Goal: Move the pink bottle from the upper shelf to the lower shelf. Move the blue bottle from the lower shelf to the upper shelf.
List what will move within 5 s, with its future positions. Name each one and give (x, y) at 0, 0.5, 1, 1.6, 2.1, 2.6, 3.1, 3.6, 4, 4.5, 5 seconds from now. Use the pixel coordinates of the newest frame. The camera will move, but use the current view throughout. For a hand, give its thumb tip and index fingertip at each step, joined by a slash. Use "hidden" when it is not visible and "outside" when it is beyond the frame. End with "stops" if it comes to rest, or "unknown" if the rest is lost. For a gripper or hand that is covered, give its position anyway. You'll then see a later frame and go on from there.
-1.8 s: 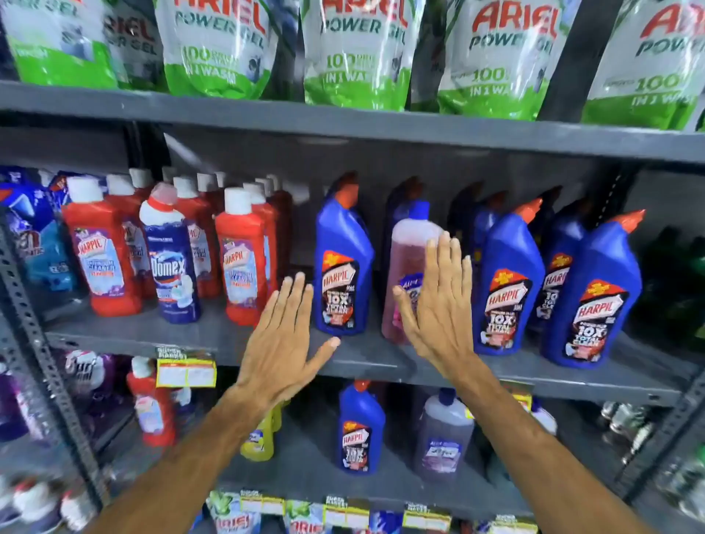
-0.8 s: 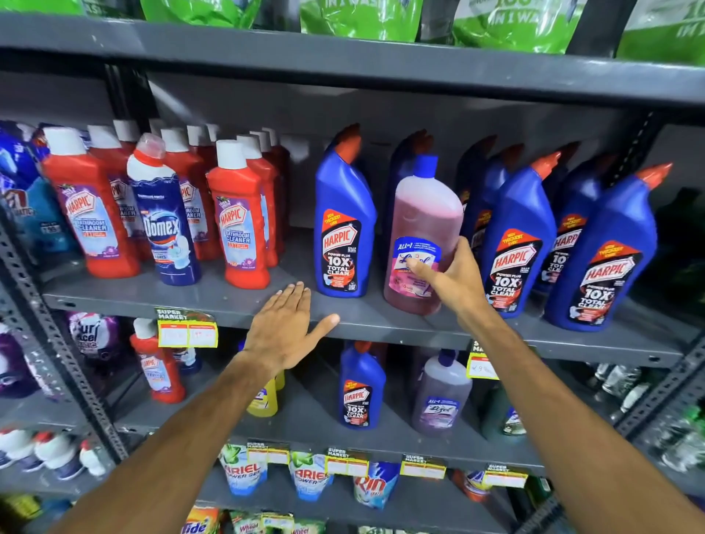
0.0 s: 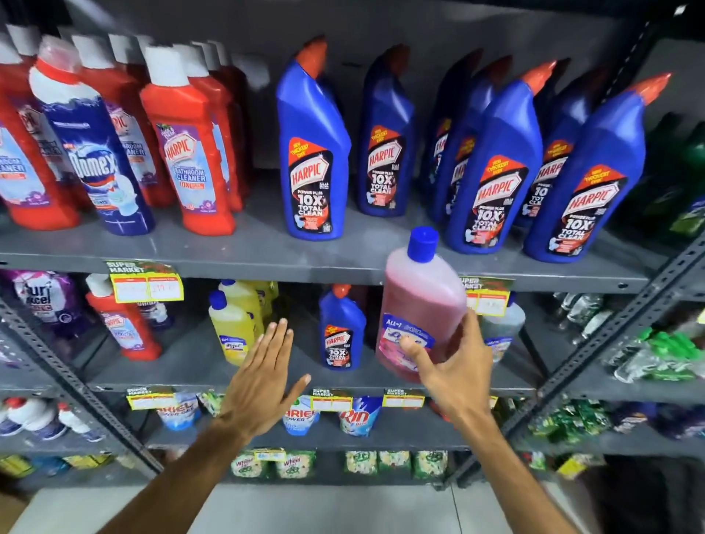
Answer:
pink Lizol bottle: (420, 308) (396, 344) (383, 328) stops
blue Harpic bottle: (342, 328) (342, 328) (342, 328) (342, 328) (335, 322) (335, 342) (357, 328) (390, 183) (390, 174) stops
left hand: (308, 374)/(287, 332) (314, 384)/(292, 349) (316, 381)/(293, 351) (316, 380)/(293, 353) (316, 383)/(294, 352) (316, 404)/(292, 368) (301, 344)/(265, 279) (312, 264)/(266, 216) (314, 265)/(271, 220) stops
right hand: (402, 342)/(438, 310) (380, 363)/(409, 355) (368, 348)/(396, 341) (341, 350)/(374, 328) (332, 323)/(351, 292) (328, 344)/(347, 321) (344, 325)/(364, 287) (383, 146)/(408, 98) (383, 136)/(402, 104) (377, 217)/(408, 177) (377, 235)/(398, 203)

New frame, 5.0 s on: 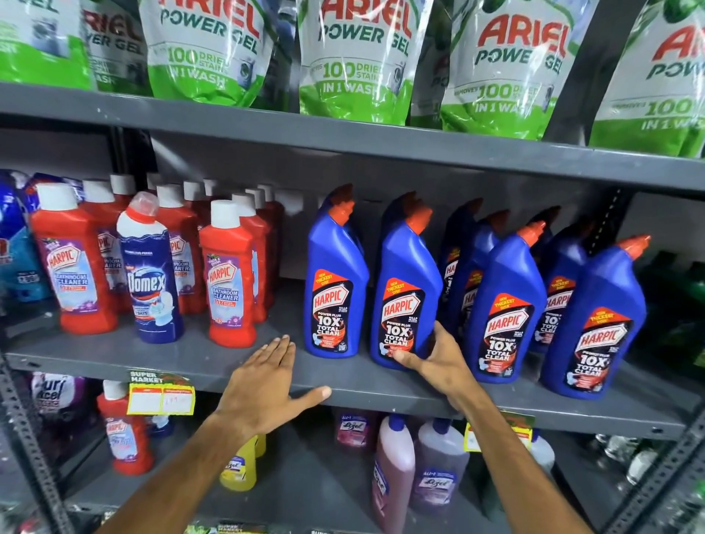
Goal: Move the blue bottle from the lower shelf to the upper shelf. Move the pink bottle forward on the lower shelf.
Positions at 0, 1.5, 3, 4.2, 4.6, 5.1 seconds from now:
pink Lizol bottle: (393, 472) (393, 472) (349, 444) stops
left hand: (325, 390)/(290, 335) (313, 523)/(294, 467) outside/(293, 481) outside/(293, 481) outside/(272, 475) (189, 489)/(140, 425)
right hand: (391, 358)/(411, 325) (397, 475)/(416, 456) (340, 492)/(357, 464) (345, 502)/(363, 464) (355, 488)/(356, 462) (242, 412)/(237, 383)

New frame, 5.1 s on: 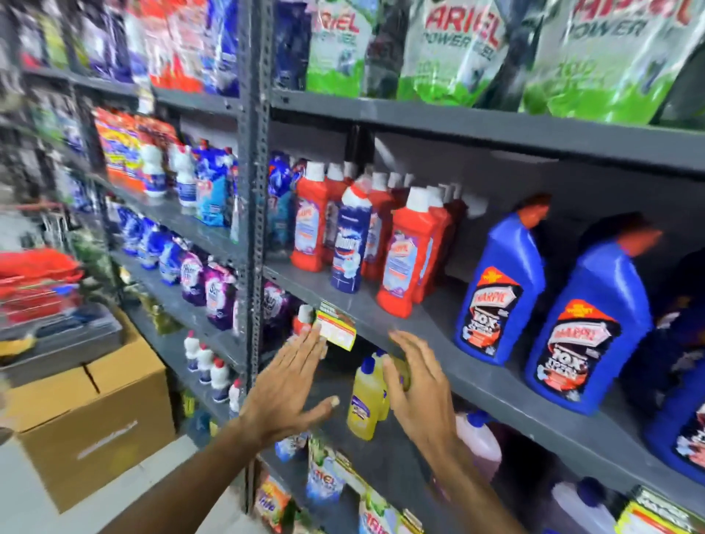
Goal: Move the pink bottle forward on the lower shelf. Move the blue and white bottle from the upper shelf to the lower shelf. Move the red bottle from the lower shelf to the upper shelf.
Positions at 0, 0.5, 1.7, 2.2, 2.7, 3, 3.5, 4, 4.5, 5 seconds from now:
blue and white Domex bottle: (350, 237) (350, 237) (320, 262) (301, 330) (321, 364) (333, 358) (335, 352) (320, 347) stops
red Harpic bottle: (301, 326) (301, 326) (301, 326) (301, 326) (301, 326) (301, 326) (301, 326) (301, 326) (297, 346) (277, 333)
left hand: (337, 396)/(321, 337) (290, 305)/(280, 263) (265, 320)/(272, 283) (263, 370)/(272, 335) (287, 394)/(281, 361) (286, 389)/(280, 366) (289, 394)/(281, 365) (288, 392)/(281, 366) (285, 395)/(280, 363) (256, 357)/(256, 316)
right hand: (389, 358)/(392, 336) (342, 276)/(375, 259) (291, 290)/(317, 277) (283, 359)/(304, 343) (309, 391)/(323, 372) (322, 384)/(336, 369) (324, 382)/(340, 368) (294, 363)/(317, 357) (291, 369)/(304, 368) (270, 360)/(290, 351)

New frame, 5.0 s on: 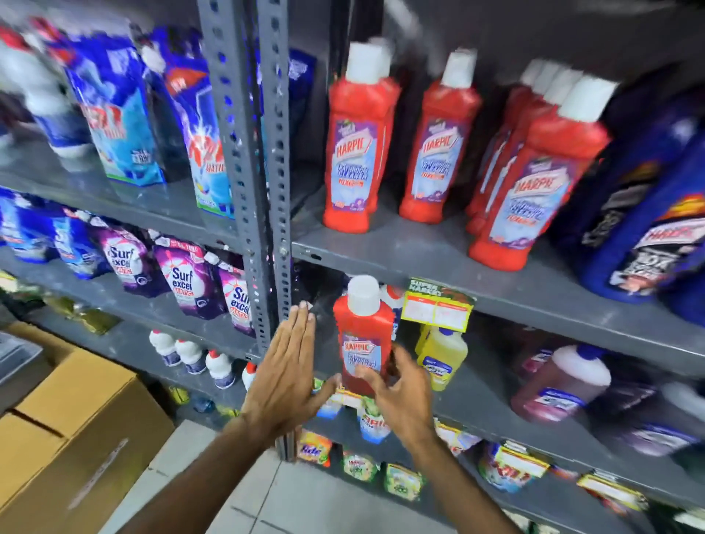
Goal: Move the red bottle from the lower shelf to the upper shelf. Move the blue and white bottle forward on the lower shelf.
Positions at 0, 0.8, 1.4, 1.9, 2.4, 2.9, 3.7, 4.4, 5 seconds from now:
blue and white Domex bottle: (385, 321) (385, 321) (385, 321) (385, 321) (385, 321) (385, 321) (385, 321) (385, 321) (348, 315)
red Harpic bottle: (363, 338) (431, 180) (428, 172) (427, 177) (427, 176) (426, 176) (439, 180) stops
left hand: (338, 373)/(308, 317) (366, 285)/(325, 228) (354, 259)/(326, 224) (351, 256)/(326, 223) (351, 256)/(325, 225) (350, 256)/(325, 225) (348, 334)/(335, 289) (338, 373)/(318, 345) (336, 373)/(315, 345)
right hand: (355, 369)/(371, 347) (417, 219)/(438, 197) (416, 206)/(441, 182) (407, 231)/(428, 203) (407, 228)/(428, 199) (405, 227)/(429, 198) (419, 277)/(434, 252) (374, 354)/(399, 335) (343, 350)/(351, 339)

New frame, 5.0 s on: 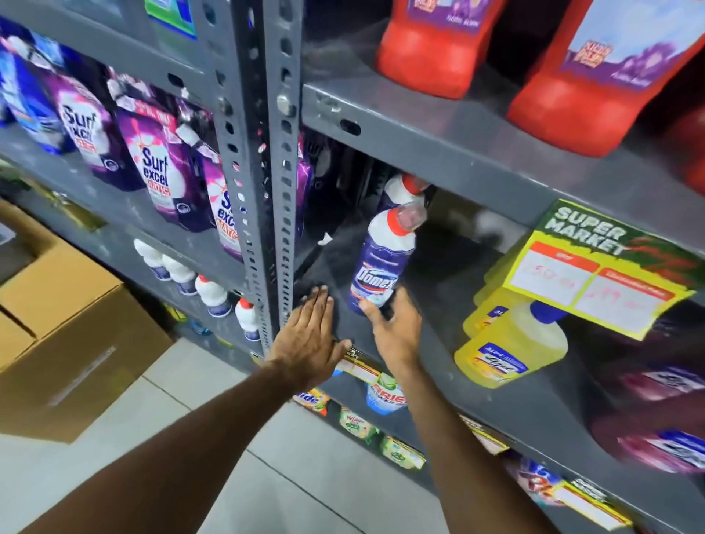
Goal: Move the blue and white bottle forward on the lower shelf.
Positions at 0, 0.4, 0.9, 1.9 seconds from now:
left hand: (350, 336)/(327, 293) (351, 337)/(328, 293) (351, 338)/(330, 294) (353, 358)/(335, 309)
right hand: (365, 306)/(379, 294) (355, 299)/(374, 286) (353, 298)/(376, 285) (386, 306)/(412, 275)

